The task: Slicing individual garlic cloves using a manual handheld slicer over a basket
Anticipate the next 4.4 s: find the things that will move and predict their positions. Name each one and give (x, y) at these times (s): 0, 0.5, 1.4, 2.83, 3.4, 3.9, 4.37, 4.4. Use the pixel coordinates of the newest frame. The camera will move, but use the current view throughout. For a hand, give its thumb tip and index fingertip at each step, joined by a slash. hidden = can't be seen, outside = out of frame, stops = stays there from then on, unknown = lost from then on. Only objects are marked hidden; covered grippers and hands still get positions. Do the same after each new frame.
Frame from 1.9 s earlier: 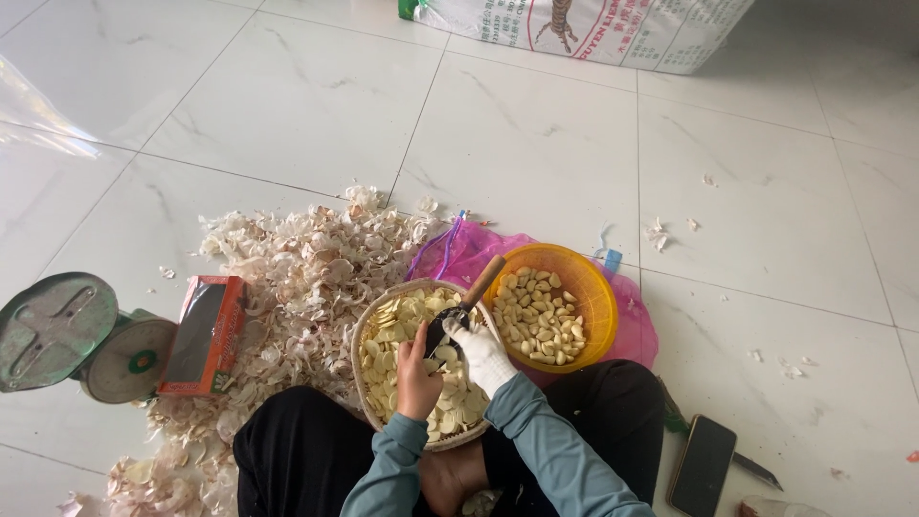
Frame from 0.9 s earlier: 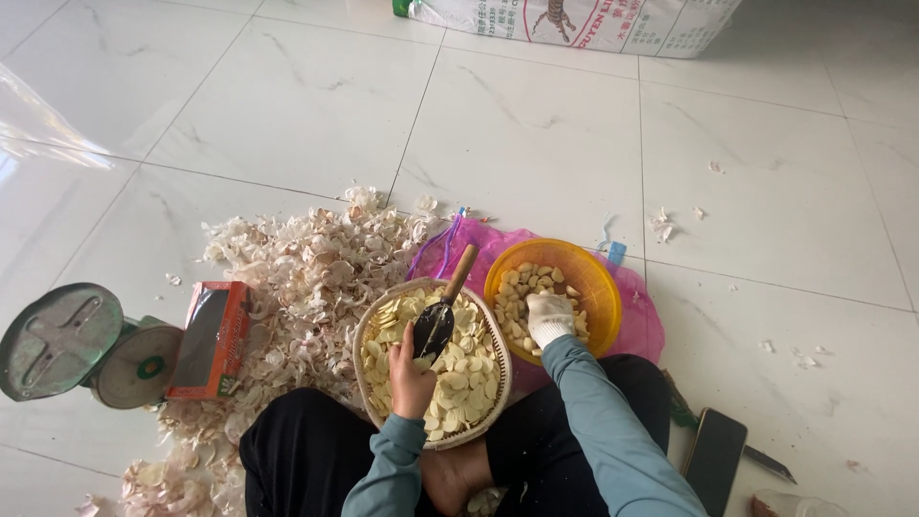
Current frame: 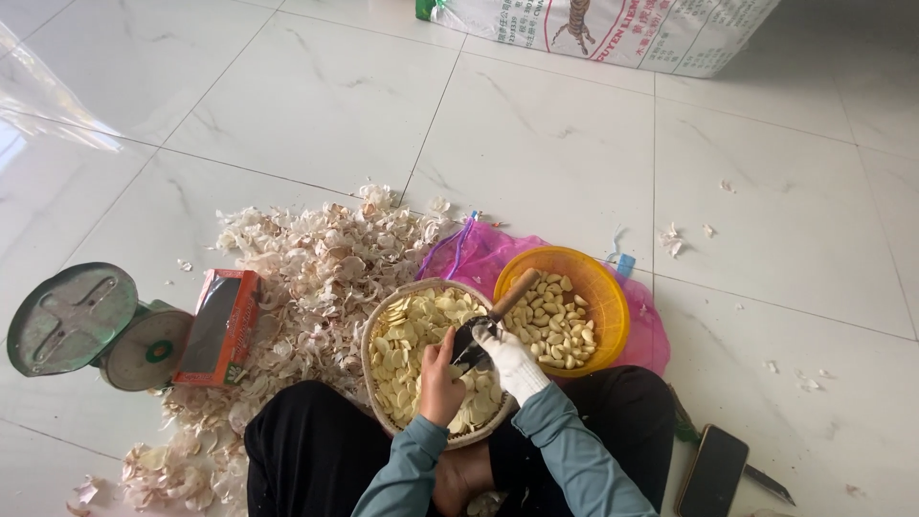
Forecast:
black slicer with wooden handle: (482, 326) (472, 319) (446, 313) (470, 317) (474, 318) (448, 313) stops
left hand: (451, 386)/(451, 325) (445, 382)/(441, 324) (421, 373)/(412, 317) (446, 378)/(438, 321) (441, 379)/(441, 321) (423, 370)/(417, 321) stops
right hand: (472, 325)/(476, 330) (463, 321)/(467, 329) (527, 288)/(523, 295) (464, 322)/(466, 338) (467, 325)/(469, 339) (503, 322)/(501, 322) (554, 324)/(556, 307) (555, 317)/(559, 304)

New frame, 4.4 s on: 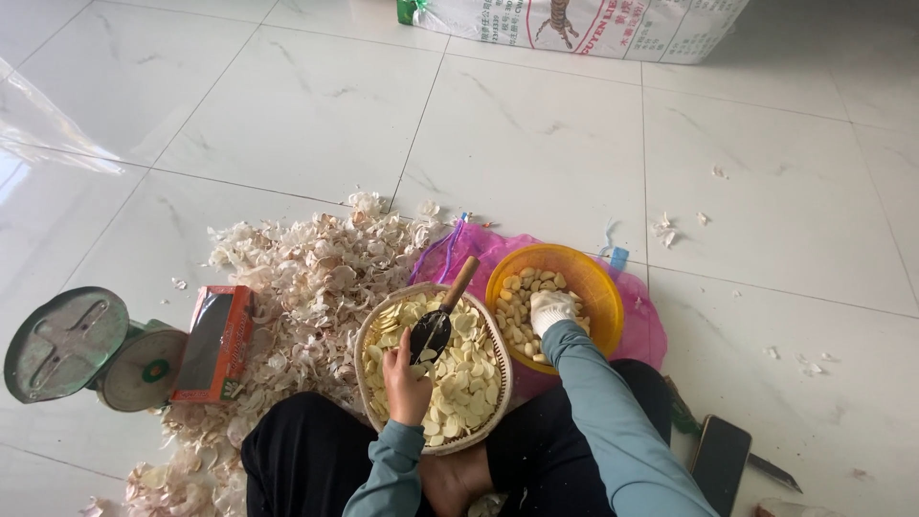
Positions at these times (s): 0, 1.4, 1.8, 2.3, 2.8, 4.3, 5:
black slicer with wooden handle: (438, 319) (467, 319) (458, 317) (457, 320) (438, 316) (456, 315) (458, 317)
left hand: (415, 376)/(408, 329) (443, 384)/(436, 326) (438, 383)/(427, 327) (436, 383)/(425, 326) (422, 373)/(408, 328) (437, 379)/(425, 323) (431, 381)/(422, 323)
right hand: (545, 316)/(548, 302) (459, 317)/(462, 330) (447, 321)/(448, 330) (445, 324)/(452, 340) (484, 335)/(489, 333) (440, 317)/(449, 332) (461, 324)/(459, 327)

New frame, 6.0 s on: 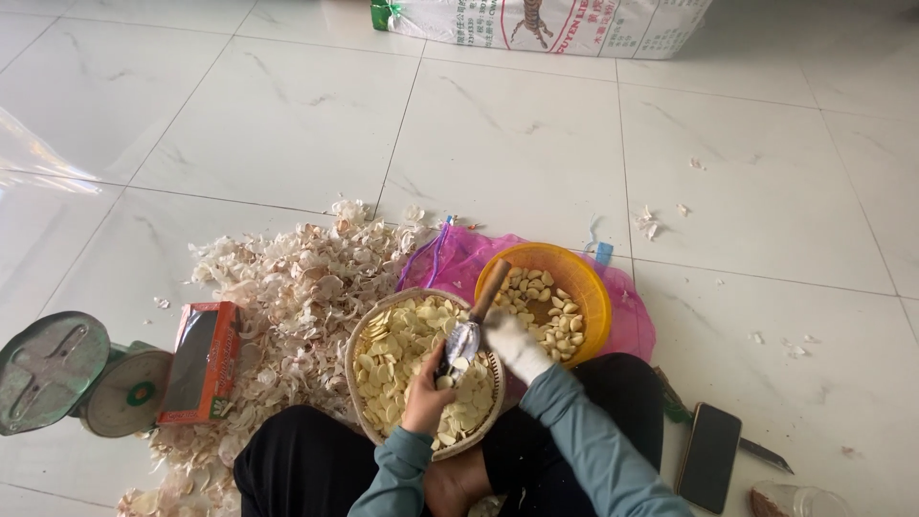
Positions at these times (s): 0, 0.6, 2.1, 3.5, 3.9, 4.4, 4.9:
black slicer with wooden handle: (470, 327) (446, 319) (420, 311) (448, 318) (439, 317) (430, 322) (407, 321)
left hand: (449, 396)/(440, 337) (428, 386)/(415, 333) (410, 378)/(388, 325) (439, 384)/(415, 325) (439, 386)/(408, 323) (432, 375)/(395, 326) (434, 371)/(395, 331)
right hand: (498, 307)/(496, 315) (451, 331)/(440, 324) (469, 355)/(463, 337) (457, 366)/(464, 357) (443, 365)/(459, 349) (548, 306)/(549, 294) (542, 314)/(544, 301)

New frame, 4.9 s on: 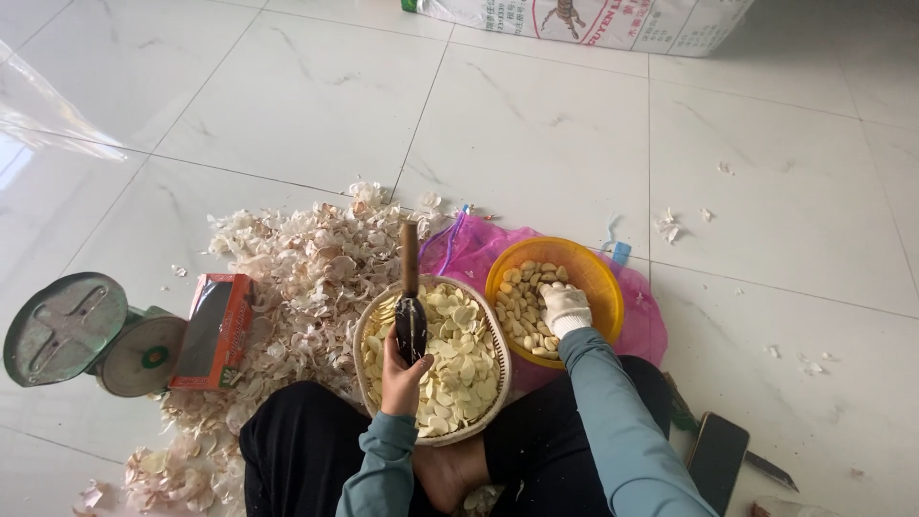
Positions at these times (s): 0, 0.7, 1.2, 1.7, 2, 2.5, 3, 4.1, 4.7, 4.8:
black slicer with wooden handle: (411, 312) (467, 324) (453, 311) (451, 313) (454, 313) (455, 310) (438, 307) (463, 320) (453, 313) (457, 309)
left hand: (436, 362)/(399, 321) (463, 376)/(435, 327) (440, 376)/(421, 320) (435, 376)/(417, 321) (433, 375)/(418, 318) (435, 377)/(423, 318) (433, 377)/(405, 317) (461, 379)/(436, 321) (448, 376)/(425, 318) (446, 375)/(425, 317)
right hand: (546, 310)/(549, 297) (484, 332)/(470, 331) (456, 319)/(457, 328) (446, 319)/(453, 339) (447, 318)/(448, 324) (446, 308)/(453, 319) (522, 295)/(520, 292) (488, 316)/(474, 312) (459, 322)/(454, 321) (445, 317)/(451, 333)

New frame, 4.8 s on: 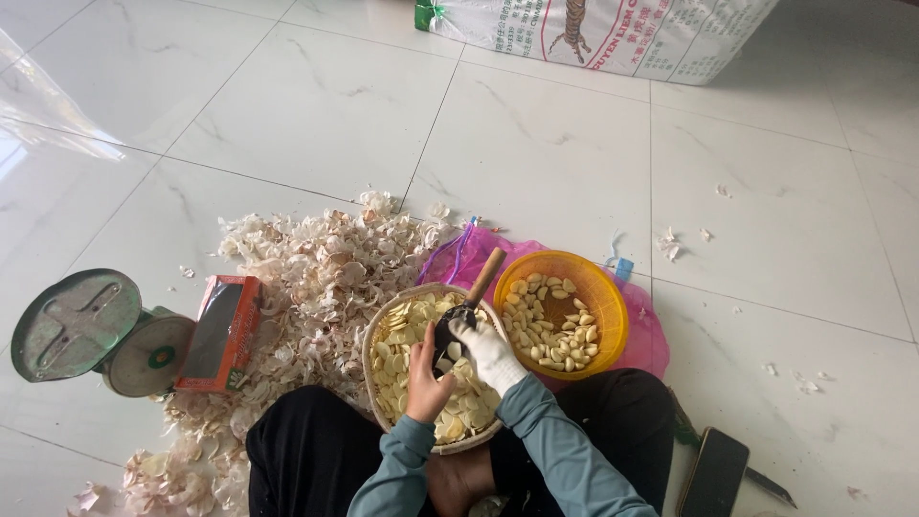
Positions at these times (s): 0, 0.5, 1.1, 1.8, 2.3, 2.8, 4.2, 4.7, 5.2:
black slicer with wooden handle: (462, 316) (457, 320) (434, 317) (439, 317) (481, 333) (475, 322) (459, 314) (460, 317) (440, 315)
peeled garlic clove: hidden hidden hidden hidden hidden (477, 326) (457, 323) (456, 324) hidden
left hand: (449, 381)/(431, 322) (443, 382)/(428, 323) (427, 375)/(403, 321) (432, 380)/(411, 323) (462, 388)/(454, 333) (458, 383)/(442, 326) (449, 378)/(431, 321) (446, 377)/(430, 321) (433, 374)/(411, 322)
right hand: (450, 323)/(455, 340) (450, 324)/(456, 338) (480, 335)/(483, 332) (531, 311)/(527, 299) (491, 358)/(476, 343) (480, 327)/(473, 328) (453, 320)/(456, 327) (454, 318)/(456, 322) (509, 320)/(506, 319)

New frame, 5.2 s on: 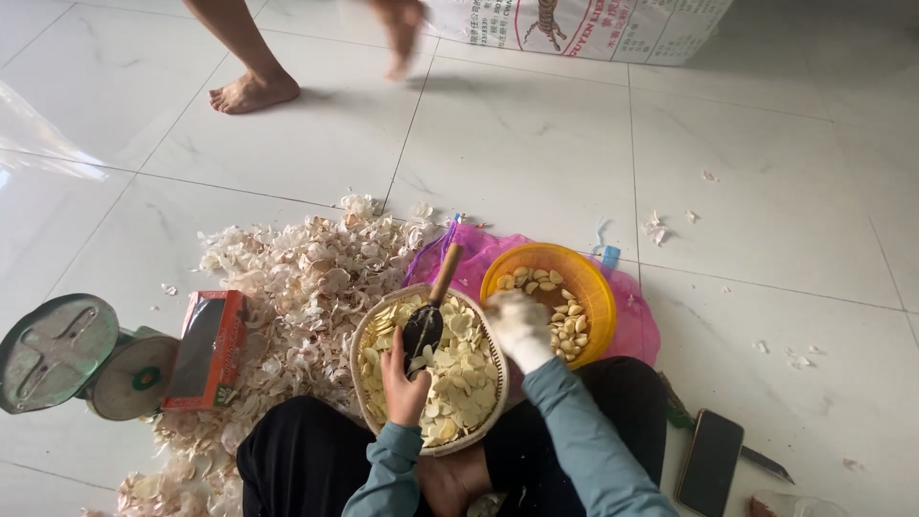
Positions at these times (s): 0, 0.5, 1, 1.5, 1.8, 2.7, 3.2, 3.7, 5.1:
black slicer with wooden handle: (428, 317) (432, 316) (455, 322) (459, 320) (455, 318) (454, 320) (455, 322) (440, 316) (442, 321)
left hand: (424, 377)/(399, 327) (426, 376)/(403, 328) (445, 383)/(434, 333) (445, 381)/(427, 324) (441, 378)/(423, 324) (439, 381)/(424, 326) (440, 382)/(425, 326) (430, 380)/(411, 325) (433, 379)/(415, 329)
right hand: (497, 318)/(494, 317) (536, 293)/(538, 298) (471, 347)/(454, 336) (451, 326)/(457, 331) (444, 321)/(447, 330) (448, 324)/(454, 334) (447, 328)/(452, 337) (506, 311)/(504, 306) (515, 305)/(519, 297)

